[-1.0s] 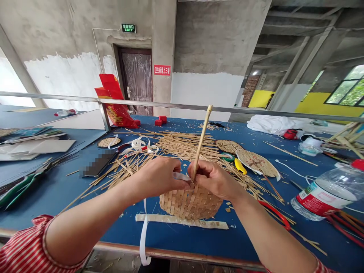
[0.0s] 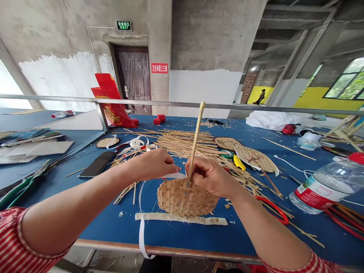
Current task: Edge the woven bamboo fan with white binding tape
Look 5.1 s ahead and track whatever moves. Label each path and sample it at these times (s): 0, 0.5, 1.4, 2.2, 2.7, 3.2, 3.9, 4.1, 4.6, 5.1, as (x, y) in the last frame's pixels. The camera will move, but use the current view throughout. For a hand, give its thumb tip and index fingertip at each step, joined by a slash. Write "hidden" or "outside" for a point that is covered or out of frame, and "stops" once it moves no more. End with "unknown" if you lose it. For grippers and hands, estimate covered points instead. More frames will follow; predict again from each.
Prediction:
white binding tape strip: (141, 209) (139, 208) (143, 233) (149, 225) (148, 224) (146, 225) (145, 226) (145, 226) (143, 226) (141, 229)
left hand: (180, 168)/(166, 176) (177, 168)/(174, 172) (192, 185)/(189, 178) (187, 180)/(185, 178) (188, 179)/(187, 178) (187, 180)/(186, 179) (187, 182)/(186, 181) (188, 183)/(185, 183) (186, 179)/(184, 180) (182, 177)/(184, 178)
right hand: (195, 178)/(191, 180) (195, 177)/(191, 178) (192, 176)/(189, 177) (193, 173)/(185, 172) (193, 172)/(186, 176) (193, 173)/(188, 178) (194, 176)/(190, 181) (192, 180)/(190, 183) (190, 178)/(187, 175) (191, 178)/(187, 178)

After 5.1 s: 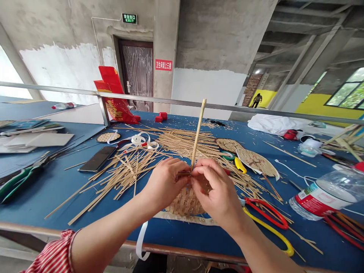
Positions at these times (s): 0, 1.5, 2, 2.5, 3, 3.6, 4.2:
white binding tape strip: (144, 227) (147, 225) (148, 227) (148, 226) (147, 225) (152, 220) (150, 221)
left hand: (187, 177)/(189, 178) (195, 179)/(191, 181) (193, 177)/(191, 178) (193, 175)/(193, 175) (191, 176)/(193, 176) (196, 177)/(196, 181) (194, 176)/(193, 181)
right hand: (196, 179)/(193, 178) (204, 177)/(201, 178) (199, 171)/(196, 181) (199, 170)/(198, 179) (201, 175)/(200, 181) (206, 173)/(203, 179) (205, 176)/(203, 170)

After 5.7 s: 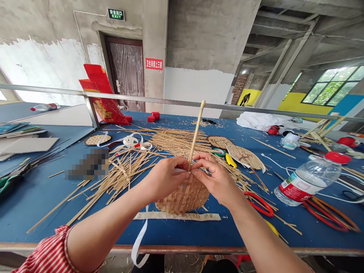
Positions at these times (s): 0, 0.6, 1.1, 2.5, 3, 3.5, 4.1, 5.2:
white binding tape strip: (146, 220) (145, 220) (146, 216) (144, 216) (144, 215) (145, 214) (155, 206) (163, 210)
left hand: (187, 174)/(187, 177) (187, 174)/(188, 177) (185, 172)/(186, 175) (171, 173)/(177, 171) (173, 169)/(181, 171) (173, 164)/(180, 167) (180, 167)/(188, 164) (183, 169)/(191, 164)
right hand: (193, 169)/(192, 173) (190, 170)/(190, 172) (197, 169)/(191, 171) (190, 169)/(190, 173) (188, 174)/(185, 162) (187, 173)/(185, 169) (189, 172)/(188, 165) (192, 176)/(189, 171)

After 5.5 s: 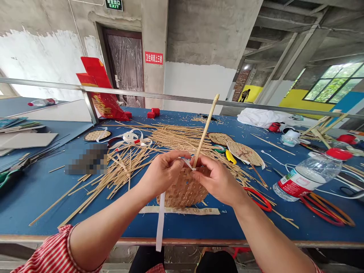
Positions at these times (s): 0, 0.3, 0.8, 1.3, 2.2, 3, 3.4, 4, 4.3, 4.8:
left hand: (182, 161)/(193, 160) (183, 159)/(192, 159) (185, 158)/(196, 157) (185, 156)/(195, 156) (190, 174)/(190, 175) (187, 173)/(184, 174) (187, 176)/(188, 177) (189, 175)/(191, 175) (187, 175)/(190, 174) (186, 176)/(184, 175)
right hand: (193, 172)/(189, 169) (193, 172)/(190, 168) (193, 171)/(191, 167) (193, 171)/(192, 168) (194, 173)/(192, 168) (192, 172)/(191, 169) (197, 165)/(191, 166) (192, 165)/(195, 167) (189, 165)/(191, 167) (184, 166)/(189, 167)

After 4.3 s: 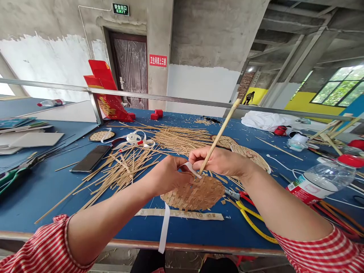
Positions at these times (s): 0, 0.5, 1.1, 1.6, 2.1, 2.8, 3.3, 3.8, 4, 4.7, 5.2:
left hand: (192, 178)/(194, 177) (191, 179)/(188, 179) (191, 179)/(188, 179) (192, 180)/(190, 170) (189, 177)/(193, 168) (189, 173)/(191, 170) (190, 172)/(189, 171) (189, 172)/(188, 171) (189, 171)/(188, 172) (189, 170)/(188, 172) (191, 170)/(189, 170)
right hand: (193, 168)/(195, 170) (188, 169)/(193, 170) (188, 168)/(192, 169) (188, 174)/(185, 167) (191, 165)/(189, 167) (194, 171)/(192, 169) (193, 171)/(192, 170) (193, 171)/(192, 170) (193, 172)/(192, 170) (194, 170)/(192, 166) (194, 169)/(191, 168)

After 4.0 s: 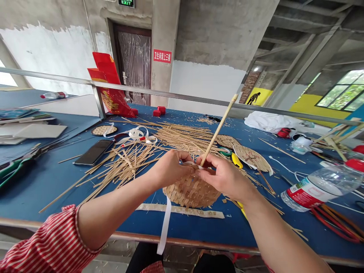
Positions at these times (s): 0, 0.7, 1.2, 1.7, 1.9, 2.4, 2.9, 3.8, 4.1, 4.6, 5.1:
left hand: (194, 169)/(192, 170) (194, 168)/(192, 170) (195, 167)/(193, 168) (197, 167)/(196, 168) (198, 166)/(197, 168) (195, 166)/(197, 166) (193, 166)/(196, 169) (181, 161)/(189, 160) (182, 161)/(188, 159) (177, 160)/(181, 161) (176, 162)/(179, 164)
right hand: (197, 170)/(196, 168) (199, 168)/(197, 164) (198, 167)/(195, 166) (198, 160)/(199, 165) (199, 163)/(201, 166) (200, 162)/(200, 165) (201, 161)/(199, 163) (200, 165)/(201, 166) stops

